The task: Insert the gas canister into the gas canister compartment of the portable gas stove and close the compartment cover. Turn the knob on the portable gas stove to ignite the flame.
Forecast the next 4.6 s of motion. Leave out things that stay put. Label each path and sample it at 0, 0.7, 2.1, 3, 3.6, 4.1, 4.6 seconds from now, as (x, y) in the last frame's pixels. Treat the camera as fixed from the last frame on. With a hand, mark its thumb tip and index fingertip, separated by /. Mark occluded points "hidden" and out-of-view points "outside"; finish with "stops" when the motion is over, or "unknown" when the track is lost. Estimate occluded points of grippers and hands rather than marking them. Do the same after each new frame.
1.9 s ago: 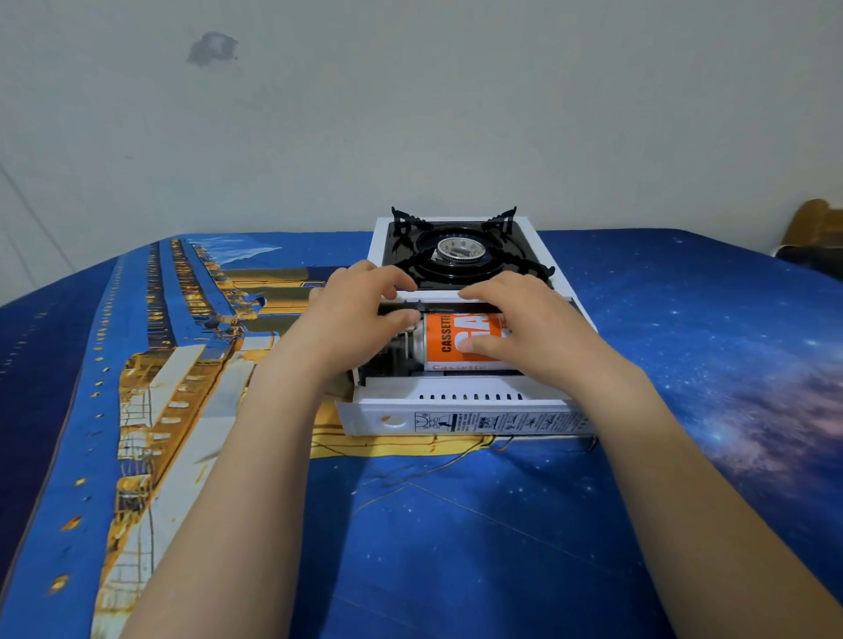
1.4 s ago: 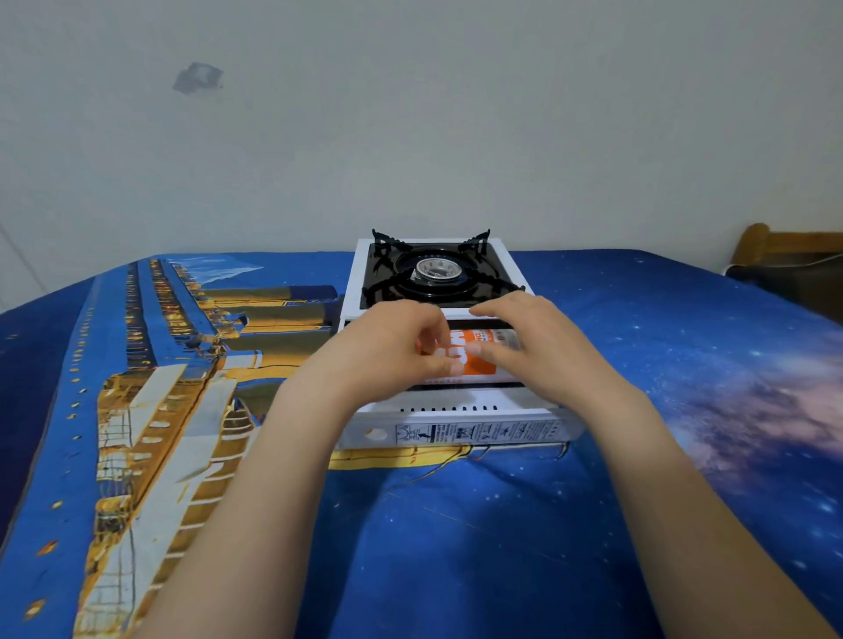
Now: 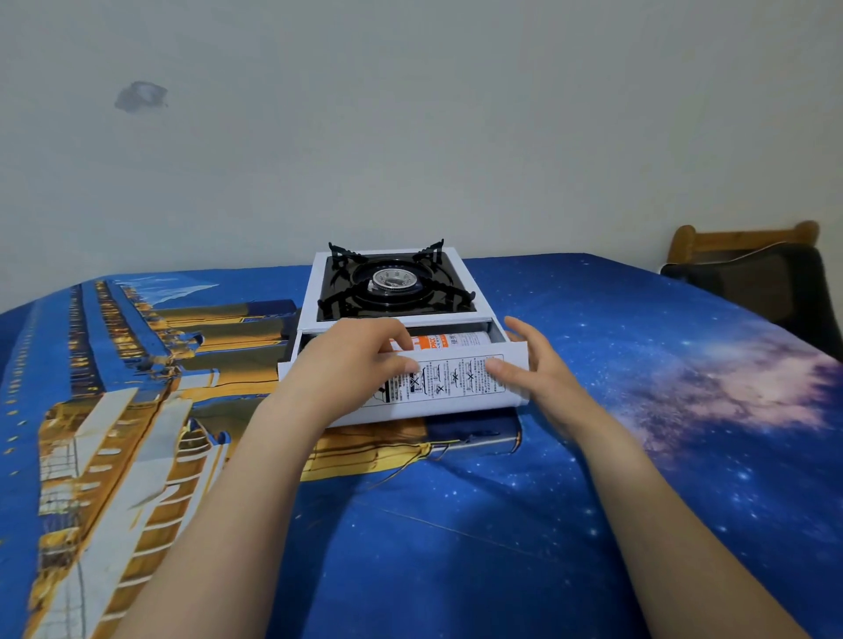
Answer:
white portable gas stove: (396, 323) (396, 323) (397, 325) (397, 323) (422, 319) (429, 320) (439, 318)
white hinged compartment cover: (414, 382) (408, 354) (510, 299) stops
left hand: (418, 359)/(412, 349) (412, 357)/(390, 316) (341, 386)/(296, 326) (336, 372)/(288, 317) (360, 316)/(310, 316) (374, 336)/(372, 350) (384, 341)/(386, 358)
right hand: (483, 368)/(499, 322) (483, 334)/(490, 326) (457, 368)/(483, 328) (460, 364)/(485, 332) (507, 342)/(541, 342) (465, 342)/(513, 356) (494, 333)/(513, 329)

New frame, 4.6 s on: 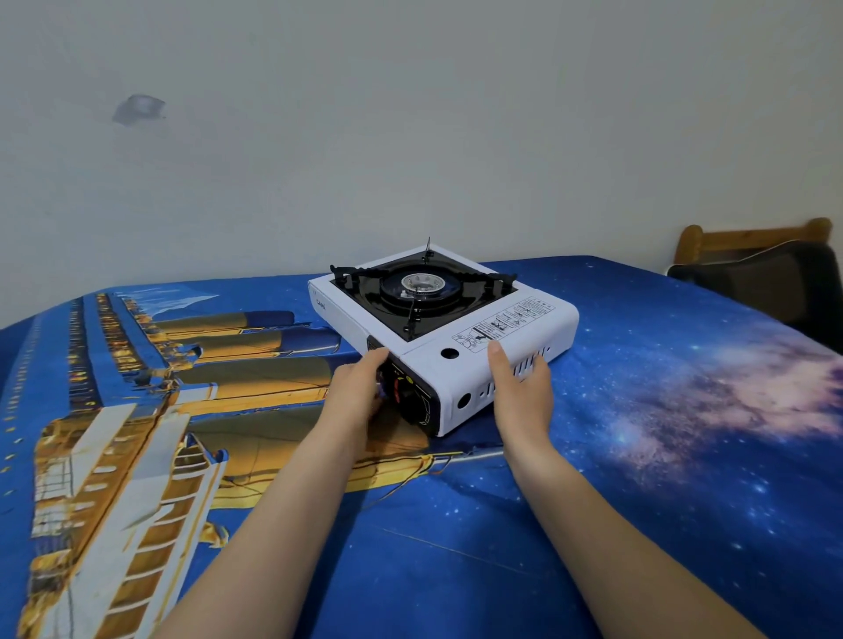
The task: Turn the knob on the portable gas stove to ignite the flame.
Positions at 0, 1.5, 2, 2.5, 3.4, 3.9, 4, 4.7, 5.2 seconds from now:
white portable gas stove: (439, 327) (391, 325) (383, 334) stops
left hand: (382, 352)/(385, 369) (380, 324)/(351, 344) (382, 342)/(348, 376) (389, 341)/(357, 371) (386, 349)/(374, 364) stops
right hand: (495, 342)/(514, 337) (508, 330)/(487, 332) (513, 334)/(498, 339) (512, 335)/(507, 340) (509, 341)/(514, 328) (462, 369)/(461, 367) (461, 368)/(461, 372) (463, 382)/(470, 398) (465, 392)/(474, 411)

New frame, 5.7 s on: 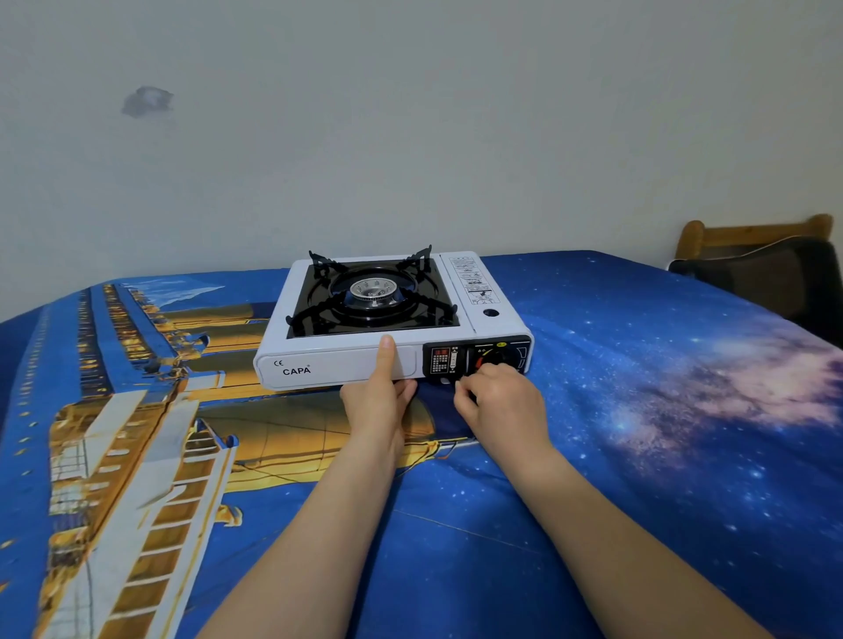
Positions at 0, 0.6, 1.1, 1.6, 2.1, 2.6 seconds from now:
right hand: (466, 388)/(477, 408) (496, 372)/(512, 365) (501, 373)/(509, 367) (528, 381)/(511, 378) (517, 381)/(516, 389) (521, 374)/(514, 383)

